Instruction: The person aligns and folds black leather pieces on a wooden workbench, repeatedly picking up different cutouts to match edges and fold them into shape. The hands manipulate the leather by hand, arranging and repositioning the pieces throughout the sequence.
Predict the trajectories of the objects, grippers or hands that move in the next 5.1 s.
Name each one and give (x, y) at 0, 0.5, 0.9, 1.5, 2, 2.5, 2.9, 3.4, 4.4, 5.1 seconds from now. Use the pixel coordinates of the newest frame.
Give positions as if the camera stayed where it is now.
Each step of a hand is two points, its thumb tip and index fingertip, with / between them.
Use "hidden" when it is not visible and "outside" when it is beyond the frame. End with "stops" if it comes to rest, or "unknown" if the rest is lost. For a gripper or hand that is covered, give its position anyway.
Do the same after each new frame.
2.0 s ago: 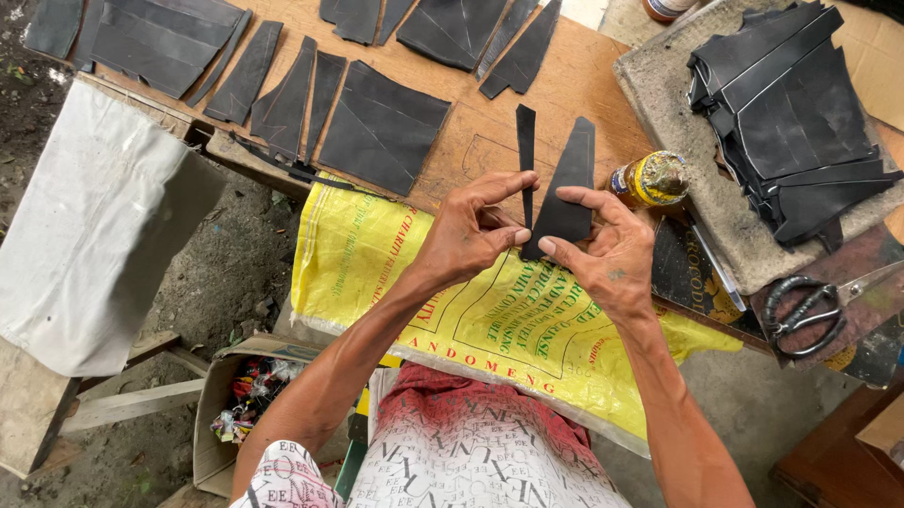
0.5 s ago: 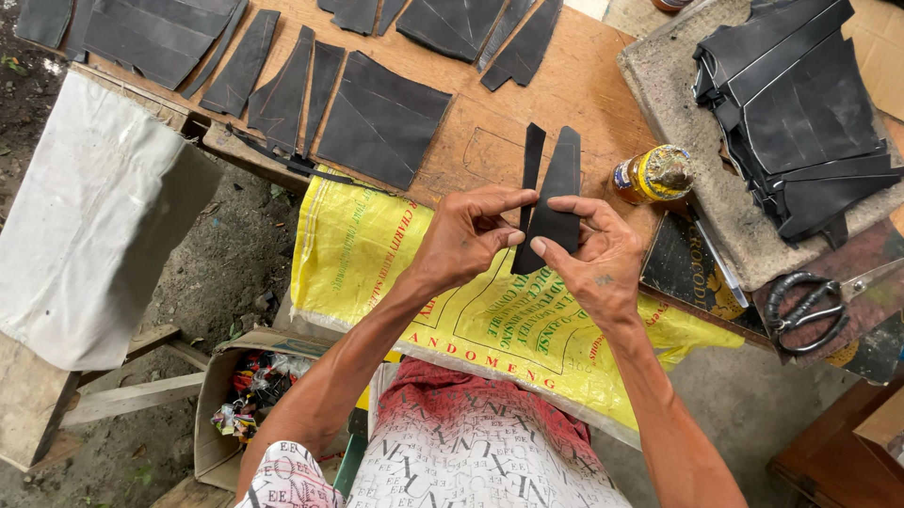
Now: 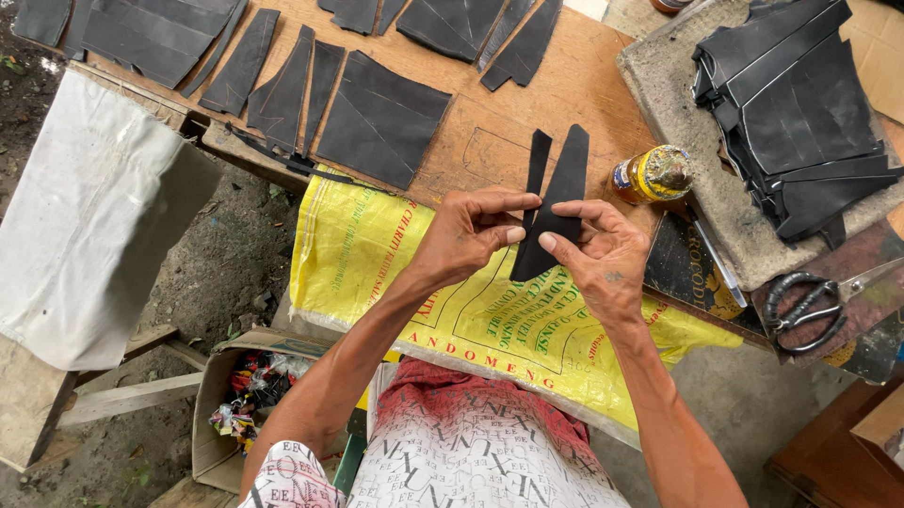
narrow black leather strip: (534, 188) (526, 204) (523, 212) (519, 217) (518, 218) (523, 225) (521, 224) (519, 228) (518, 237) (516, 249)
tapered black leather piece: (559, 207) (550, 216) (547, 223) (543, 229) (543, 231) (547, 236) (547, 237) (541, 239) (540, 245) (539, 250)
left hand: (521, 235)/(539, 203) (517, 244)/(533, 201) (518, 237)/(532, 200) (514, 233)/(526, 198) stops

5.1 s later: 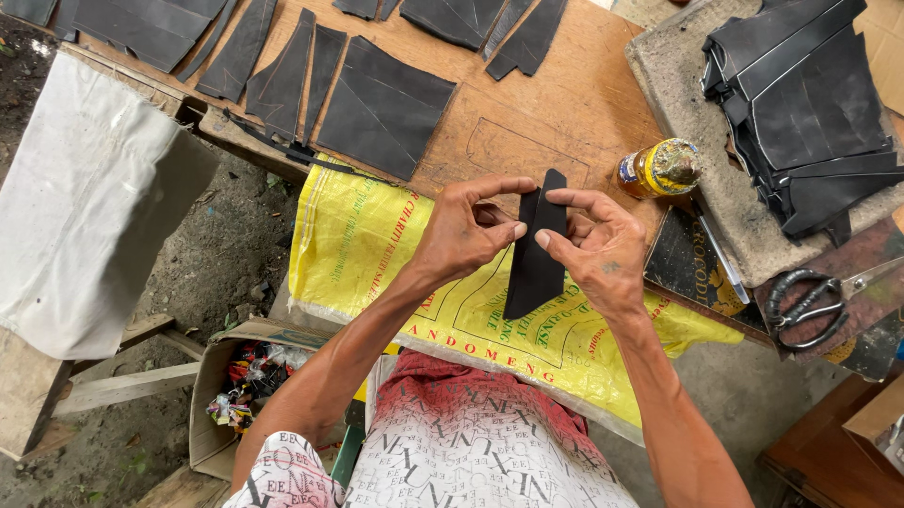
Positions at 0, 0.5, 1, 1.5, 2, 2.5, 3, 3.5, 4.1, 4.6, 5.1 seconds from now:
narrow black leather strip: (521, 244) (518, 248) (515, 245) (516, 252) (516, 253) (513, 253) (504, 238) (490, 226) (527, 184) (540, 177) (548, 169)
tapered black leather piece: (544, 246) (540, 249) (536, 245) (537, 253) (536, 254) (533, 252) (525, 236) (511, 226) (550, 187) (560, 179) (568, 174)
large squarish black leather panel: (386, 109) (386, 109) (386, 109) (386, 109) (386, 109) (386, 109) (386, 109) (386, 109) (403, 107) (432, 138) (434, 150)
left hand: (516, 229)/(528, 190) (524, 216)/(529, 189) (522, 213)/(527, 192) (523, 214)/(528, 195) (524, 216)/(528, 199) (527, 213)/(511, 205) (510, 206)/(495, 179) (506, 195)/(483, 178) (399, 125)/(346, 102) (413, 156)/(381, 113) (436, 205)/(411, 175)
right hand: (543, 237)/(551, 200) (539, 232)/(550, 199) (541, 225)/(552, 196) (540, 227)/(552, 199) (540, 227)/(550, 200) (540, 223)/(570, 184) (531, 215)/(557, 177) (517, 201)/(552, 166) (523, 216)/(533, 197) (530, 210)/(542, 188) (536, 210)/(544, 176)

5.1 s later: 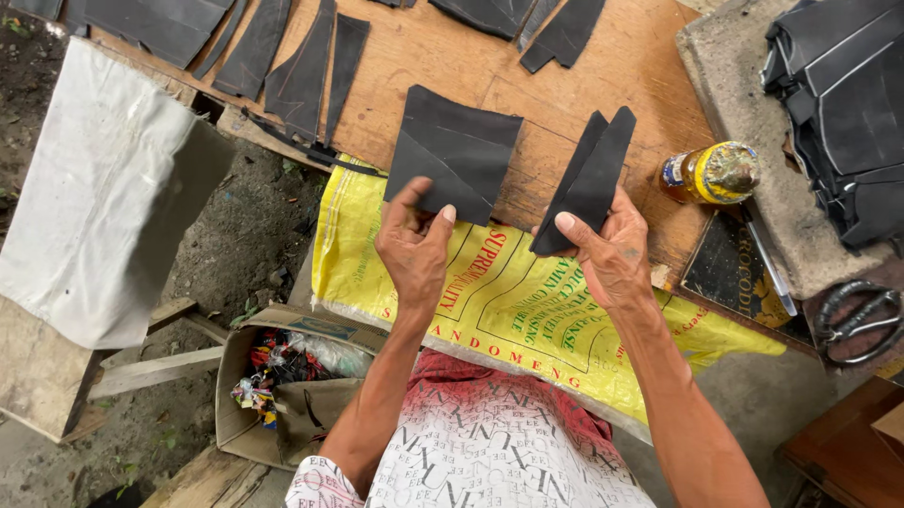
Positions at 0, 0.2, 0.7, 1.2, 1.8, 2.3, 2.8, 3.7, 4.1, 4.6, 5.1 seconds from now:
tapered black leather piece: (595, 182) (597, 177) (607, 175) (606, 176) (605, 176) (603, 173) (604, 177) (598, 184) (607, 187) stops
large squarish black leather panel: (453, 154) (455, 161) (497, 172) stops
left hand: (454, 211)/(429, 178) (474, 212)/(443, 175) (521, 220)/(502, 172) (533, 232)/(506, 170) (534, 233)/(506, 172) (535, 231)/(505, 172) (533, 224)/(505, 173) (538, 215)/(508, 179) stops
right hand: (559, 220)/(569, 183) (554, 223)/(572, 173) (559, 227)/(584, 168) (558, 229)/(583, 171) (557, 228)/(581, 173) (557, 225)/(585, 178) (554, 230)/(584, 182) (559, 231)/(575, 183) (559, 227)/(585, 176) (561, 225)/(592, 175) (561, 224)/(592, 180)

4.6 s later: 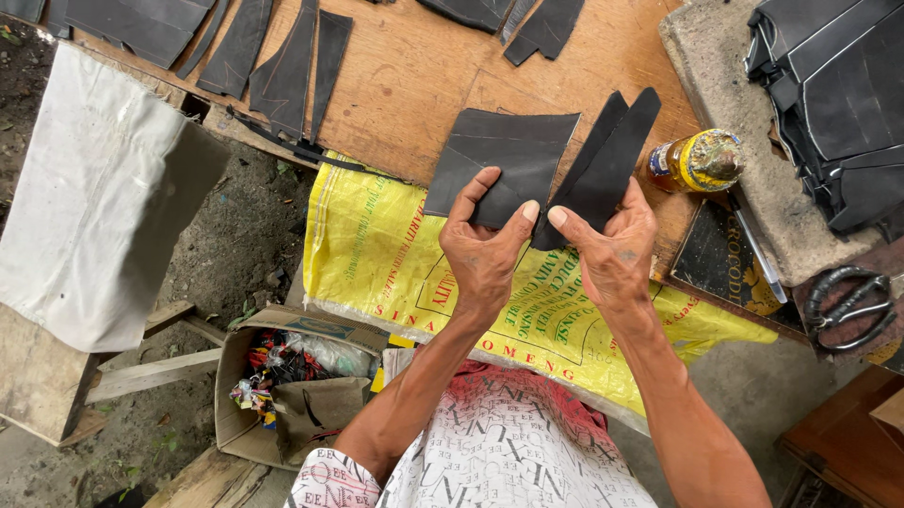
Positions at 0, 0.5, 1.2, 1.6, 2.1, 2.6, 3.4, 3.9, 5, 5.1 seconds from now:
narrow black leather strip: (582, 164) (578, 164) (576, 162) (576, 167) (579, 168) (577, 209) (560, 209) stops
tapered black leather piece: (606, 169) (602, 170) (603, 168) (600, 174) (601, 175) (602, 212) (584, 210) stops
large squarish black leather panel: (500, 168) (495, 165) (495, 160) (496, 168) (496, 172) (506, 240) (485, 234) stops
left hand: (531, 207)/(499, 170) (535, 207)/(504, 170) (532, 208)/(507, 165) (533, 209)/(507, 170) (531, 214)/(507, 169) (518, 237)/(566, 164) (519, 228)/(546, 203) (522, 222)/(545, 192) (528, 216)/(548, 184) (531, 216)/(548, 179)
right hand: (554, 214)/(585, 163) (555, 213)/(585, 168) (562, 204)/(580, 174) (559, 209)/(577, 177) (552, 207)/(577, 179) (568, 253)/(587, 215) (558, 234)/(570, 199) (558, 230)/(569, 198) (559, 222)/(572, 187) (559, 222)/(572, 187)

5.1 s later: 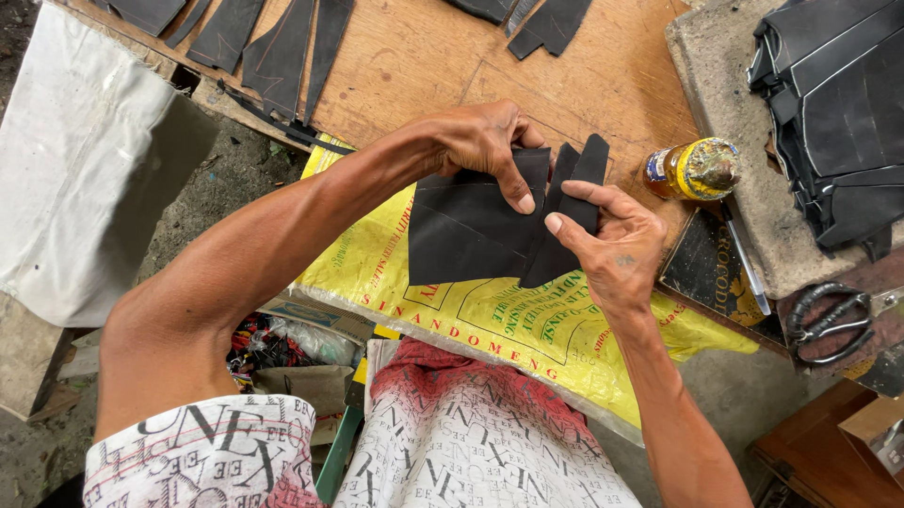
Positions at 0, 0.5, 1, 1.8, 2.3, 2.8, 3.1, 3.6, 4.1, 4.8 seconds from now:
narrow black leather strip: (552, 207) (553, 214) (553, 210) (553, 215) (549, 219) (551, 220) (546, 225) (542, 232) (550, 223) (551, 224)
tapered black leather piece: (576, 212) (578, 217) (577, 220) (577, 219) (573, 224) (575, 226) (570, 230) (565, 239) (574, 227) (577, 227)
left hand: (523, 213)/(541, 177) (520, 217)/(548, 182) (528, 207)/(555, 176) (529, 206)/(559, 172) (526, 206)/(555, 168) (533, 209)/(559, 164) (527, 209)/(556, 165) (531, 197)/(556, 157) (538, 189)/(552, 157) (544, 184)/(547, 157)
right hand: (551, 221)/(565, 186) (553, 226)/(567, 185) (554, 213)/(572, 180) (559, 212)/(571, 174) (558, 210)/(569, 176) (562, 212)/(572, 177) (557, 212)/(566, 180) (558, 210)/(573, 181) (571, 190)/(613, 174) (565, 202)/(604, 163)

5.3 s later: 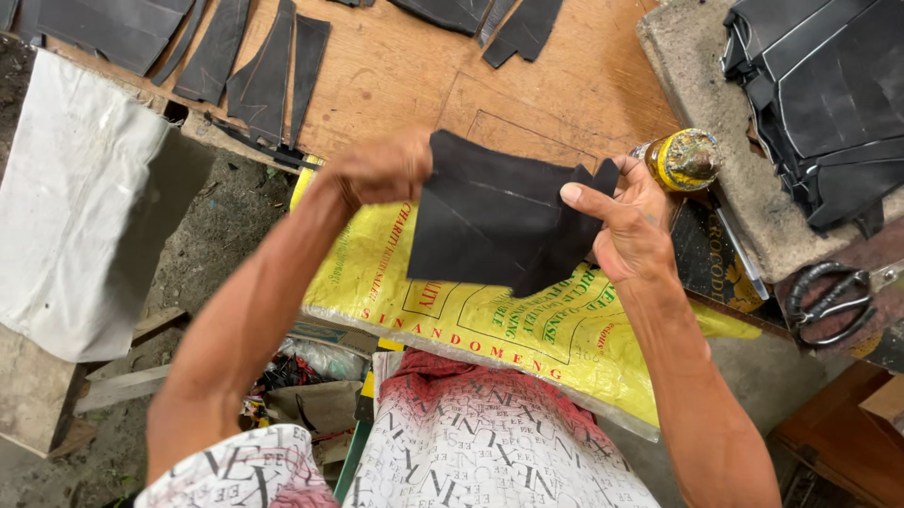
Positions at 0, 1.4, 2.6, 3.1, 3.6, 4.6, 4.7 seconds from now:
narrow black leather strip: (554, 226) (549, 182) (553, 185) (533, 172) (528, 171) (571, 165) (574, 164)
tapered black leather piece: (576, 230) (574, 189) (577, 191) (558, 178) (551, 175) (594, 169) (596, 169)
large squarish black leather panel: (484, 216) (483, 158) (480, 170) (466, 159) (463, 169) (512, 166) (514, 164)
left hand: (431, 160)/(481, 132) (502, 191)/(491, 166) (530, 197)/(516, 183) (499, 182)/(479, 165) (480, 187)/(461, 171) (425, 168)/(400, 141) (337, 116)/(312, 98)
right hand: (568, 193)/(599, 151) (551, 192)/(573, 135) (544, 186)/(587, 148) (527, 179)/(529, 166) (531, 192)/(533, 156) (546, 203)/(541, 184) (546, 201)/(539, 187)

